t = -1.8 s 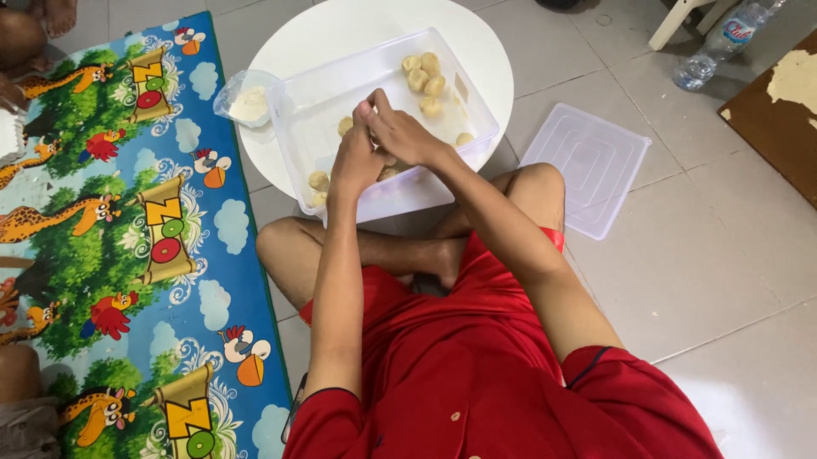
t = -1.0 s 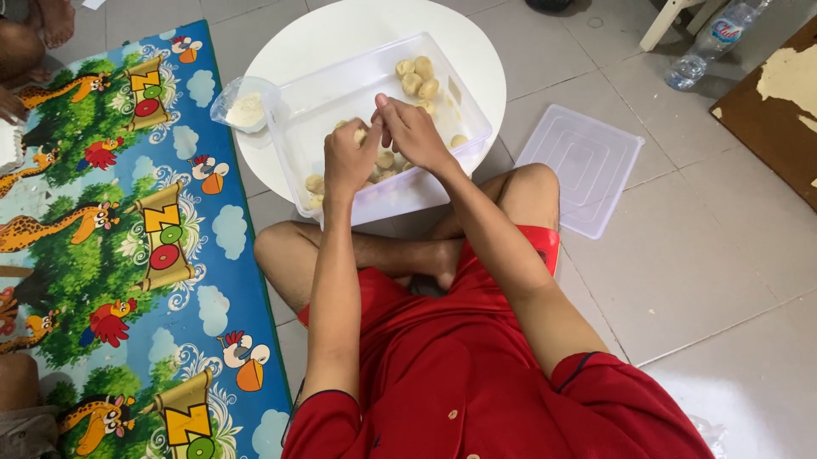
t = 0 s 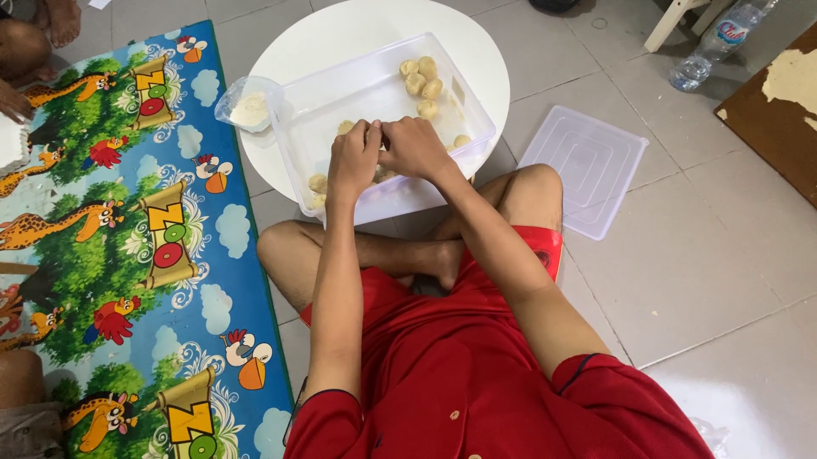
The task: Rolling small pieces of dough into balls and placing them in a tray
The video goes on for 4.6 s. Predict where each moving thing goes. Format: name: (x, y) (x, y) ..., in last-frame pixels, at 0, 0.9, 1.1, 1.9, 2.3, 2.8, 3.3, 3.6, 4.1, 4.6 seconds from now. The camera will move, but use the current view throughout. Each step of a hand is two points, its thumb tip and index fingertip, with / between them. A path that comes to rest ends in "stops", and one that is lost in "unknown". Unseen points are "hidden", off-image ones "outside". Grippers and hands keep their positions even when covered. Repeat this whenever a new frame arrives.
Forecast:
small pale yellow dough ball: (364, 122) (381, 123) (378, 124) (375, 142) (381, 136) (386, 140) (379, 136) (387, 124) (383, 136) (386, 136)
left hand: (376, 121)/(376, 146) (398, 127)/(382, 143) (387, 119)/(379, 147) (381, 141)/(373, 168) (382, 128)/(380, 154) (394, 136)/(386, 161) (386, 134)/(373, 168) (405, 131)/(383, 144) (388, 124)/(379, 163) (392, 125)/(381, 155)
right hand: (376, 154)/(391, 152) (392, 132)/(404, 150) (381, 150)/(397, 150) (377, 164)/(391, 155) (383, 152)/(391, 144) (379, 153)/(400, 155) (381, 154)/(401, 150) (390, 143)/(407, 153) (383, 154)/(400, 150) (390, 147)/(414, 155)

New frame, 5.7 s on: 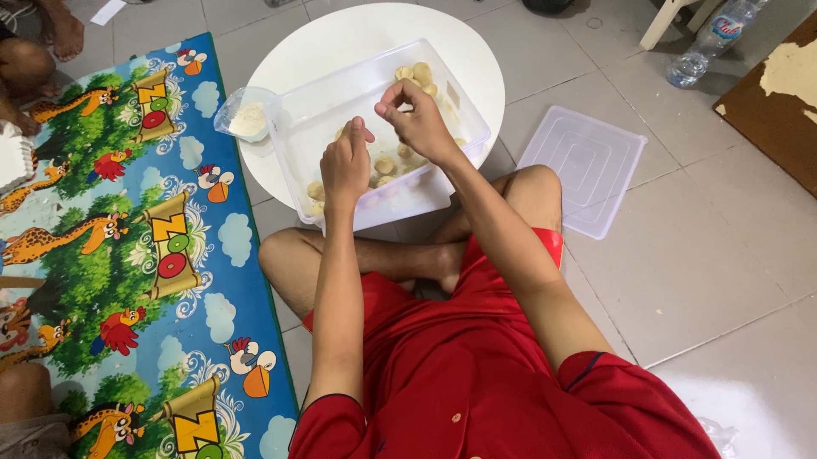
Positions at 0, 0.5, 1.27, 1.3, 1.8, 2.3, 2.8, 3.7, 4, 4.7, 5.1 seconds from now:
small pale yellow dough ball: hidden (389, 121) (379, 146) (378, 145) (374, 139) (364, 138) (363, 137) hidden hidden (369, 146) (368, 146)
left hand: (355, 122)/(370, 145) (356, 122)/(371, 138) (373, 129)/(369, 133) (372, 128)/(370, 134) (367, 122)/(365, 154) (384, 127)/(367, 148) (376, 122)/(368, 156) (369, 124)/(362, 149) (377, 131)/(370, 156) (369, 146)/(358, 130) (377, 143)/(374, 147)
right hand: (379, 107)/(385, 107) (391, 99)/(377, 116) (379, 100)/(363, 120) (379, 100)/(364, 114) (372, 151)/(367, 144) (373, 157)/(385, 161) (373, 152)/(384, 158) (377, 151)/(378, 154) (367, 147)/(384, 152) (378, 166)/(364, 132) (378, 158)/(371, 141)

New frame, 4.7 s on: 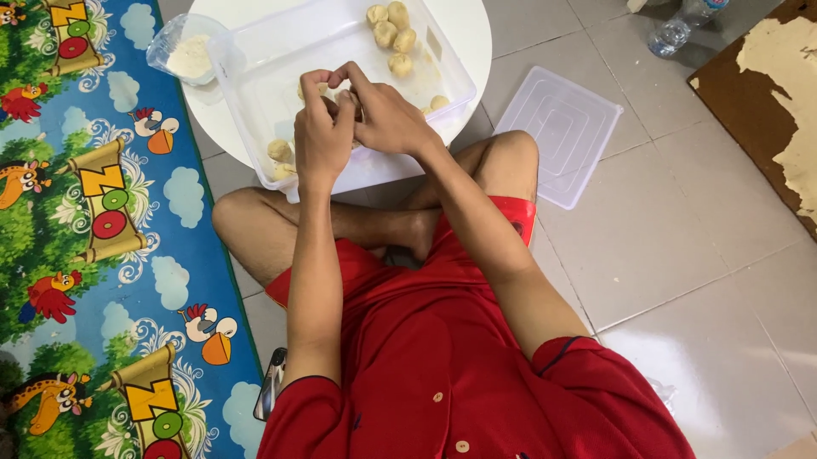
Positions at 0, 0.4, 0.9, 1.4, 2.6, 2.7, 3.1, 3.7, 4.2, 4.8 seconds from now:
left hand: (342, 99)/(330, 79) (352, 96)/(348, 101) (343, 92)/(344, 99) (341, 85)/(344, 108) (358, 100)/(346, 116) (349, 102)/(344, 119) (361, 106)/(346, 115) (360, 105)/(347, 120) (361, 100)/(348, 112) (365, 110)/(349, 120)
right hand: (353, 123)/(337, 82) (352, 113)/(345, 93) (355, 119)/(339, 89) (348, 120)/(339, 85) (355, 115)/(334, 91) (351, 130)/(319, 84) (356, 115)/(345, 100) (365, 105)/(357, 96) (366, 115)/(351, 93) (368, 115)/(354, 101)

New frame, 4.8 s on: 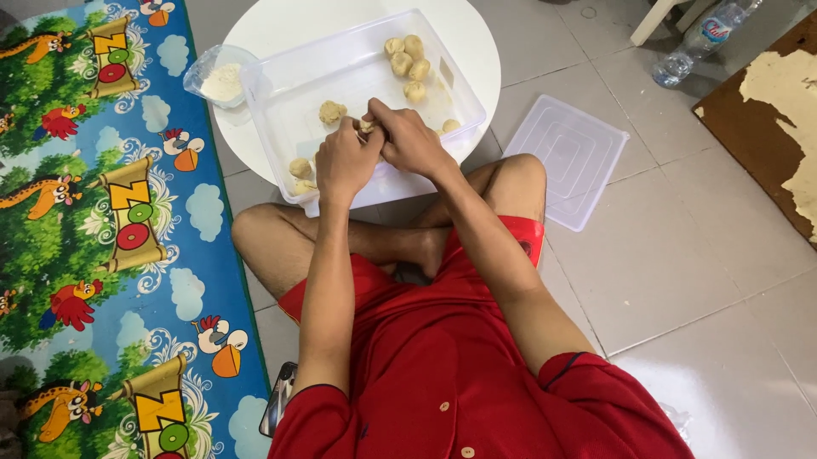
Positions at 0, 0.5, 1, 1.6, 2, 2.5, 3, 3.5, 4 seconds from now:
small pale yellow dough ball: (365, 125) (364, 124) (397, 89) (395, 91) (399, 86) (404, 82) (409, 77) (399, 86) hidden
left hand: (379, 132)/(363, 142) (375, 131)/(367, 154) (361, 111)/(355, 118) (364, 113)/(358, 121) (365, 111)/(358, 122) (371, 113)/(360, 124) (373, 115)/(361, 126) (381, 119)/(366, 134) (382, 119)/(364, 135)
right hand: (381, 137)/(369, 124) (373, 140)/(363, 117) (394, 54)/(382, 96) (404, 36)/(388, 96) (382, 50)/(391, 97) (398, 46)/(399, 91) (419, 36)/(411, 52) (399, 39)/(410, 81) (394, 42)/(391, 75)

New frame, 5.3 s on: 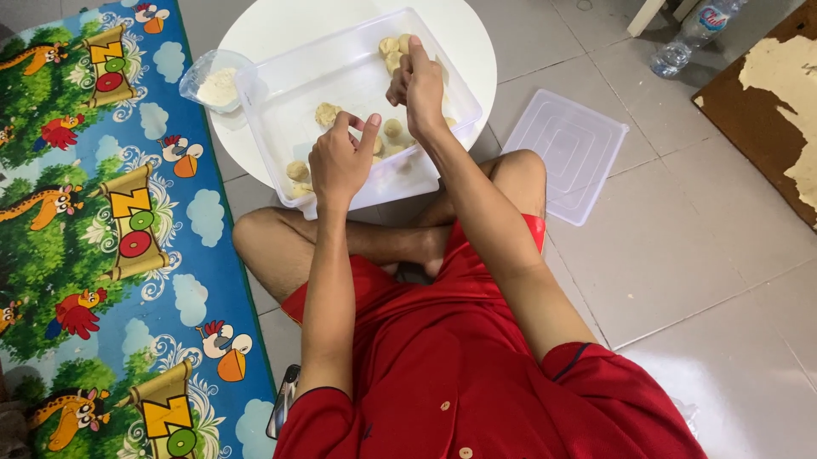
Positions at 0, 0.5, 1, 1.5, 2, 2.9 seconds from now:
right hand: (417, 39)/(415, 79) (387, 45)/(392, 92) (400, 42)/(399, 95) (395, 44)/(393, 92) (402, 41)/(402, 90) (390, 49)/(381, 73)

